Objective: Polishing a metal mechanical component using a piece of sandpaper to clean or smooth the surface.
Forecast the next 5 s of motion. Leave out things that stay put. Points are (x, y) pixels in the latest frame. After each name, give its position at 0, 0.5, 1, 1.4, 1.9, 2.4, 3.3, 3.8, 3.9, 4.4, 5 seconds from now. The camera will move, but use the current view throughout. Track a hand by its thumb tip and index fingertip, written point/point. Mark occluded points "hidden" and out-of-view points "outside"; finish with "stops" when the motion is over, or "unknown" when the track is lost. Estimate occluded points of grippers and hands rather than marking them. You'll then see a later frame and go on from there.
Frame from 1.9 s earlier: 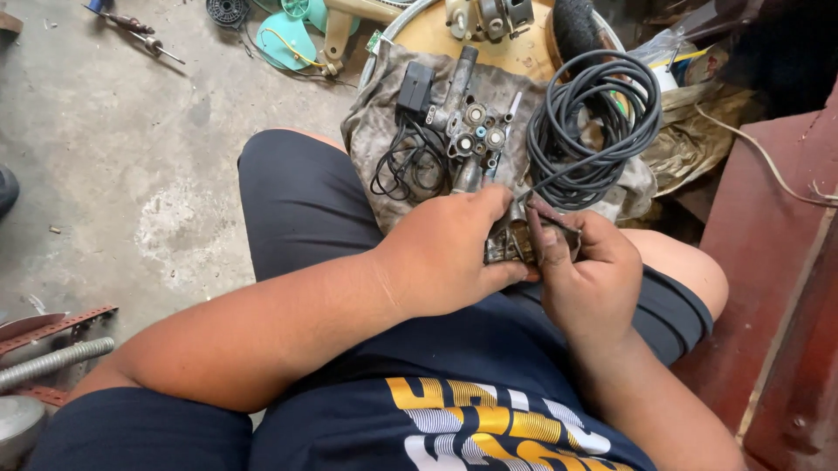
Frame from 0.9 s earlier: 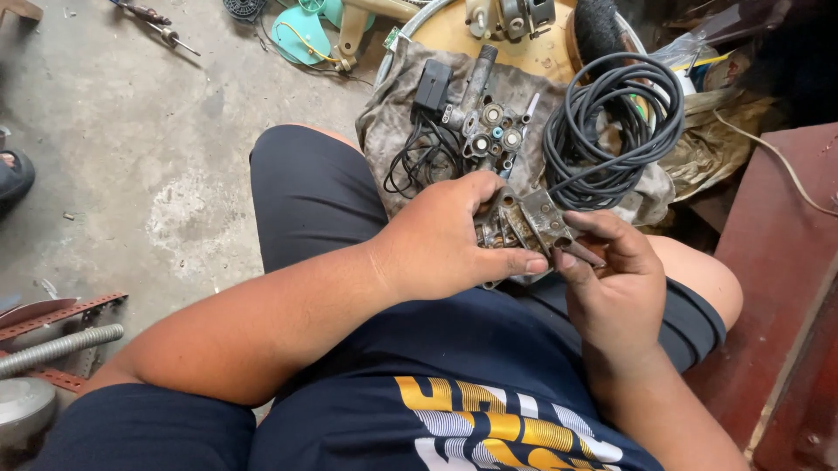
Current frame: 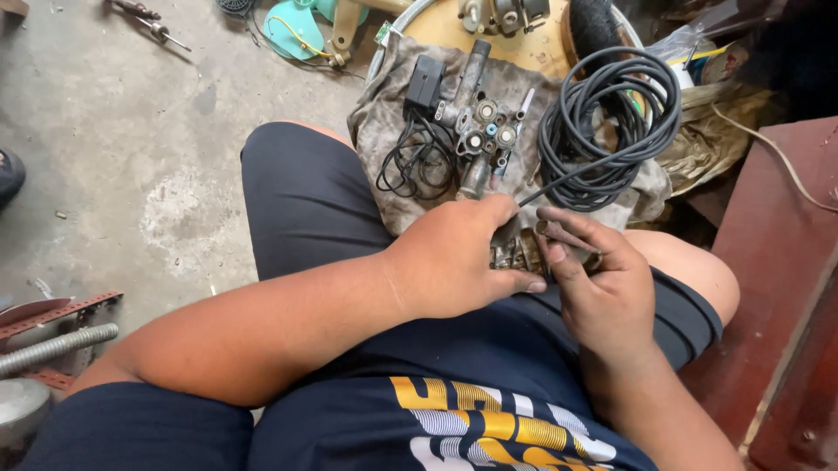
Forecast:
ribbed metal pump housing: (519, 251) (535, 248) (545, 248) (542, 248) (528, 228) (520, 222) (505, 216) (497, 205) (497, 200) (478, 199) (484, 218)
folded reddish-brown sandpaper: (567, 241) (564, 230) (565, 206) (563, 210) (585, 226) (580, 211) (584, 241) (564, 222) (562, 211) (525, 188) (529, 187)
left hand: (528, 279)/(507, 228) (517, 263)/(529, 227) (531, 229)/(534, 223) (524, 236)/(531, 231) (509, 241)/(514, 203) (535, 251)/(514, 188) (512, 226)/(522, 185) (496, 228)/(496, 179) (492, 222)/(498, 171) (475, 243)/(488, 170) (483, 237)/(502, 199)
right hand: (548, 237)/(554, 208) (559, 223)/(550, 209) (565, 196)/(554, 206) (566, 200)/(557, 214) (612, 209)/(597, 188) (579, 210)/(582, 205) (560, 257)/(560, 267) (578, 211)/(582, 201) (573, 205)/(581, 197) (517, 202)/(522, 189) (520, 203)/(514, 185)

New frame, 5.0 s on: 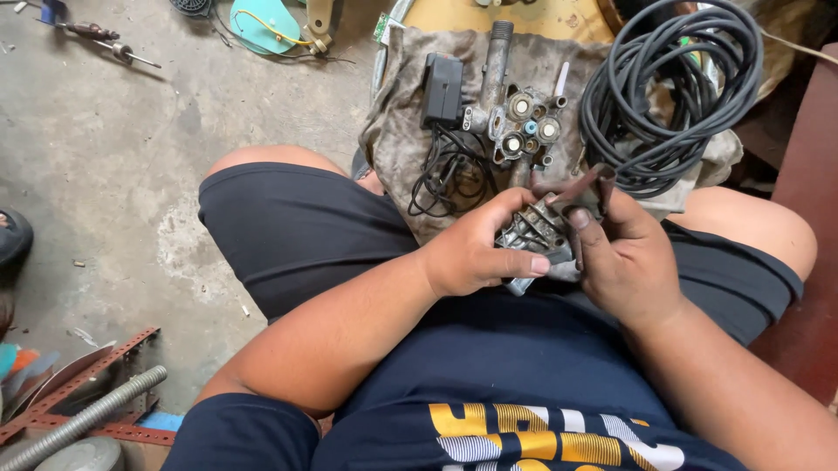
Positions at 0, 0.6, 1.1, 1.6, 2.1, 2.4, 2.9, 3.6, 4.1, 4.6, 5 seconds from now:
ribbed metal pump housing: (537, 235) (537, 242) (525, 230) (524, 229) (567, 199) (591, 192) (549, 172) (552, 147) stops
folded reddish-brown sandpaper: (584, 191) (576, 191) (599, 212) (559, 219) (626, 188) (641, 223) (620, 198) (646, 163) (616, 180) (622, 189) (610, 187)
left hand: (542, 263)/(551, 207) (542, 262)/(558, 215) (522, 198)/(529, 205) (527, 200)/(532, 190) (585, 170)/(575, 178) (597, 164)/(592, 177) (557, 205)/(557, 142) (580, 196)/(586, 125) (598, 213)/(595, 176) (566, 190)/(579, 179) (580, 191)/(588, 176)
right hand: (576, 212)/(563, 189) (574, 211)/(570, 191) (596, 227)/(601, 205) (557, 232)/(581, 237) (620, 206)/(642, 211) (656, 220)/(659, 226) (644, 189)/(646, 191) (660, 183)/(671, 151) (633, 195)/(638, 180) (648, 187)/(643, 186) (619, 208)/(627, 183)

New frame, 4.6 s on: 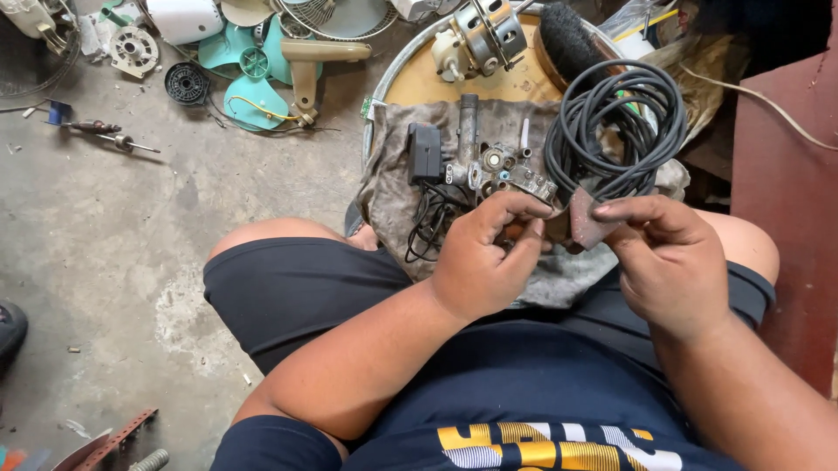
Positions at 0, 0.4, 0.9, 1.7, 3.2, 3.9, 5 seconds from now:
folded reddish-brown sandpaper: (587, 220) (576, 219) (576, 228) (572, 223) (587, 248) (587, 248) (589, 259)
left hand: (539, 227)/(547, 216) (550, 225)/(555, 213) (563, 235)/(555, 232) (555, 241)/(540, 226) (561, 272)/(562, 238) (562, 257)/(559, 238) (561, 277)/(571, 237)
right hand: (608, 216)/(603, 215) (589, 236)/(591, 215) (592, 233)/(585, 223) (574, 249)/(581, 218) (602, 276)/(616, 260) (590, 272)/(611, 262) (589, 298)/(620, 294)

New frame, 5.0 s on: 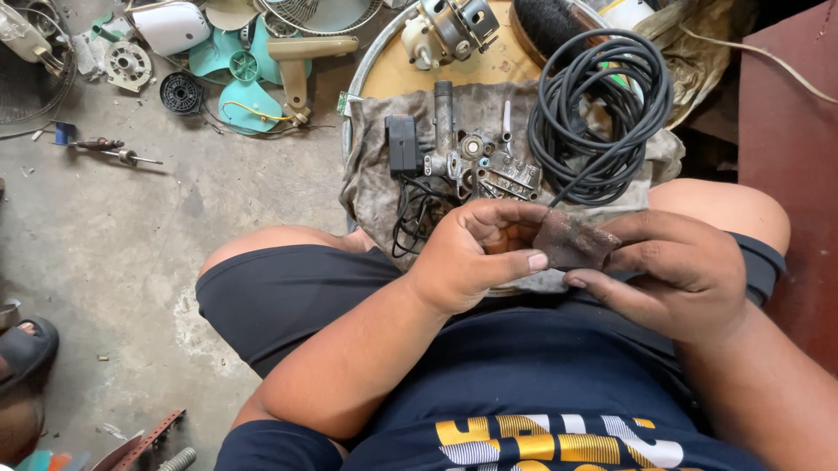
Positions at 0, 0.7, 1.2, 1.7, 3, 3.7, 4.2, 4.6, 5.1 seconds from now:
ribbed metal pump housing: (507, 184) (507, 184) (507, 184) (507, 184) (548, 235) (568, 264) (540, 250) (511, 212) (516, 196)
folded reddish-brown sandpaper: (572, 242) (558, 242) (561, 217) (558, 238) (634, 242) (605, 247) (605, 222) (544, 209) (543, 197)
left hand: (543, 262)/(553, 220) (526, 227)/(550, 230) (544, 231)/(546, 199) (536, 237)/(538, 223) (562, 251)/(538, 196) (582, 276)/(558, 212) (553, 252)/(555, 211) (519, 215)/(508, 188) (522, 195)/(516, 165)
right hand: (573, 283)/(605, 276) (598, 271)/(583, 253) (593, 253)/(577, 239) (567, 241)/(575, 230) (638, 234)/(636, 221) (606, 235)/(599, 225) (605, 223)/(606, 206) (532, 201)/(549, 187) (543, 181)/(544, 164)

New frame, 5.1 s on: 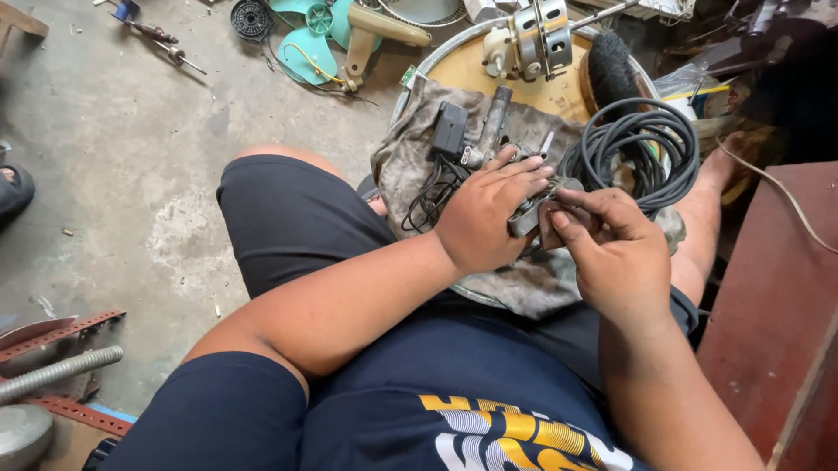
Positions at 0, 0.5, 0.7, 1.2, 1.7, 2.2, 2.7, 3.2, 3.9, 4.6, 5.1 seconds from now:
ribbed metal pump housing: (533, 212) (539, 212) (536, 212) (539, 215) (552, 225) (563, 288) (554, 278) (555, 273) (546, 278) (540, 289) (532, 288)
folded reddish-brown sandpaper: (555, 222) (532, 228) (547, 212) (552, 217) (567, 228) (582, 285) (572, 279) (644, 286) (587, 294) (547, 312) (542, 307)
left hand: (538, 214)/(544, 184) (537, 215)/(547, 187) (538, 208)/(546, 184) (536, 212)/(545, 186) (550, 225)/(563, 195) (555, 284)/(581, 254) (545, 287)/(565, 250) (560, 297)/(561, 245) (563, 296)/(557, 241) (544, 240)/(538, 237) (530, 235)/(527, 239)
right hand: (561, 208)/(567, 194) (541, 215)/(558, 215) (556, 207)/(570, 210) (563, 209)/(576, 216) (585, 224)/(601, 228) (563, 301)/(590, 304) (584, 275)/(600, 282) (662, 277)/(694, 279) (580, 294)/(593, 265) (546, 299)/(548, 277) (545, 289)/(538, 272)

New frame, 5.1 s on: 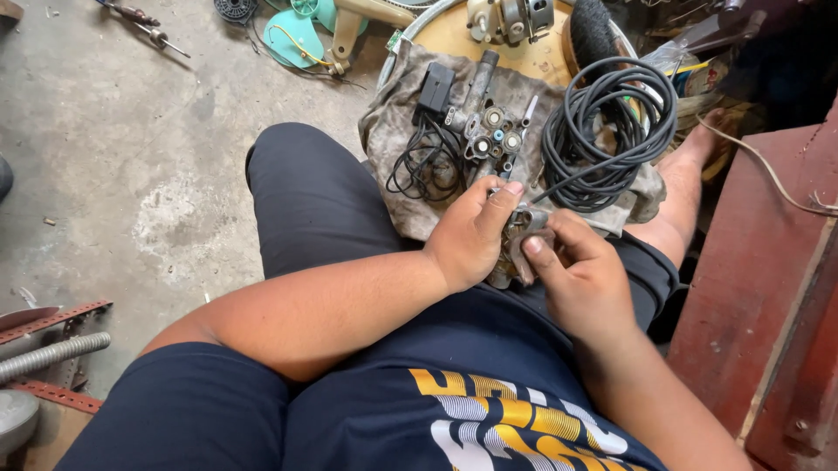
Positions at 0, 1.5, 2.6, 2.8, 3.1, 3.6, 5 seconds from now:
ribbed metal pump housing: (519, 241) (521, 233) (504, 235) (503, 244) (505, 230) (509, 230) (512, 233)
folded reddish-brown sandpaper: (529, 256) (527, 262) (514, 268) (526, 238) (513, 258) (510, 258) (517, 263)
left hand: (516, 184)/(513, 195) (523, 184)/(525, 205) (512, 183)/(507, 208) (518, 185)/(511, 214) (515, 183)/(515, 207) (515, 183)/(511, 210) (517, 179)/(512, 203)
right hand: (531, 238)/(525, 224) (516, 251)/(533, 240) (513, 257)/(523, 228) (541, 216)/(531, 254) (517, 239)/(529, 237) (517, 243)/(528, 240) (518, 249)/(518, 234)

